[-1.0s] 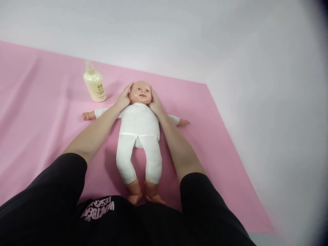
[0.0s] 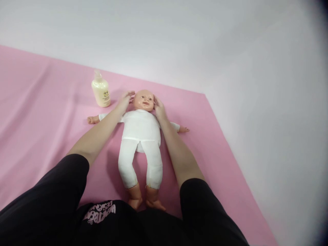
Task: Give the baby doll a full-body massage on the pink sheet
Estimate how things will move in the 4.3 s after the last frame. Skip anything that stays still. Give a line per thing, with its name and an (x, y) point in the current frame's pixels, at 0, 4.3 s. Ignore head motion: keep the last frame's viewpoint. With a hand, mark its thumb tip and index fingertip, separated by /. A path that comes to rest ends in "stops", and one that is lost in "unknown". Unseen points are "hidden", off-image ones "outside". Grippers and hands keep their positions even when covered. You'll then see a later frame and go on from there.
right hand: (149, 101)/(150, 94) (127, 124)/(122, 121)

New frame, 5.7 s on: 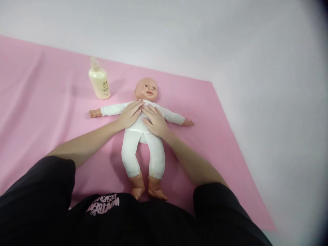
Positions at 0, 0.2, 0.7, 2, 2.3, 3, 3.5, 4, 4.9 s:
left hand: (141, 110)/(145, 104) (139, 108)/(140, 101) (132, 105)/(131, 105) (138, 108)/(135, 100) (157, 141)/(162, 133) (143, 114)/(147, 107) (136, 107)/(139, 102) (136, 108)/(139, 102) (134, 107)/(135, 102)
right hand: (143, 118)/(139, 109) (149, 113)/(151, 103) (163, 108)/(163, 106) (154, 109)/(148, 103) (154, 109)/(147, 103) (153, 109)/(147, 103) (126, 148)/(121, 134) (132, 133)/(125, 130) (153, 109)/(152, 104)

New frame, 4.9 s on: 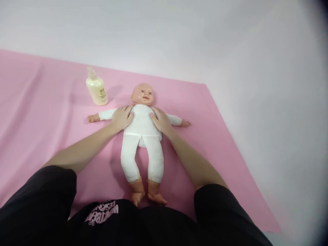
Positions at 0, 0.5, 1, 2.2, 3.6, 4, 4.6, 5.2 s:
left hand: (132, 112)/(133, 107) (125, 108)/(124, 108) (130, 112)/(133, 109) (130, 119)/(126, 109) (126, 105)/(108, 87) (122, 102)/(103, 92) unknown
right hand: (151, 113)/(149, 108) (163, 111)/(163, 111) (158, 112)/(157, 110) (152, 119)/(161, 118) (171, 108)/(186, 98) (170, 110)/(186, 99) (163, 110)/(164, 100) (160, 113)/(162, 102)

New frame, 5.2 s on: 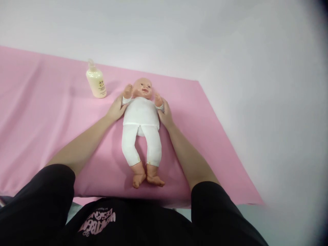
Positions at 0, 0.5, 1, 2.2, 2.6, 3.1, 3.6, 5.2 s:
left hand: (128, 103)/(127, 94) (123, 99)/(110, 87) (126, 105)/(128, 93) (108, 89)/(97, 83) (133, 106)/(133, 96) (120, 93)/(111, 84) (114, 93)/(108, 83) (131, 106)/(133, 95)
right hand: (157, 109)/(158, 98) (172, 102)/(180, 96) (156, 107)/(156, 97) unknown

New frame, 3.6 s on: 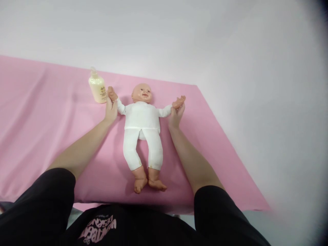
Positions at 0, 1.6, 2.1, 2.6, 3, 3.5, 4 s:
left hand: (115, 98)/(110, 89) (132, 110)/(133, 100) (115, 99)/(113, 90) unknown
right hand: (172, 107)/(181, 97) (155, 114)/(152, 103) (167, 107)/(176, 95) (169, 107)/(180, 97) (158, 111)/(161, 98) (156, 115)/(151, 103) (156, 113)/(151, 103)

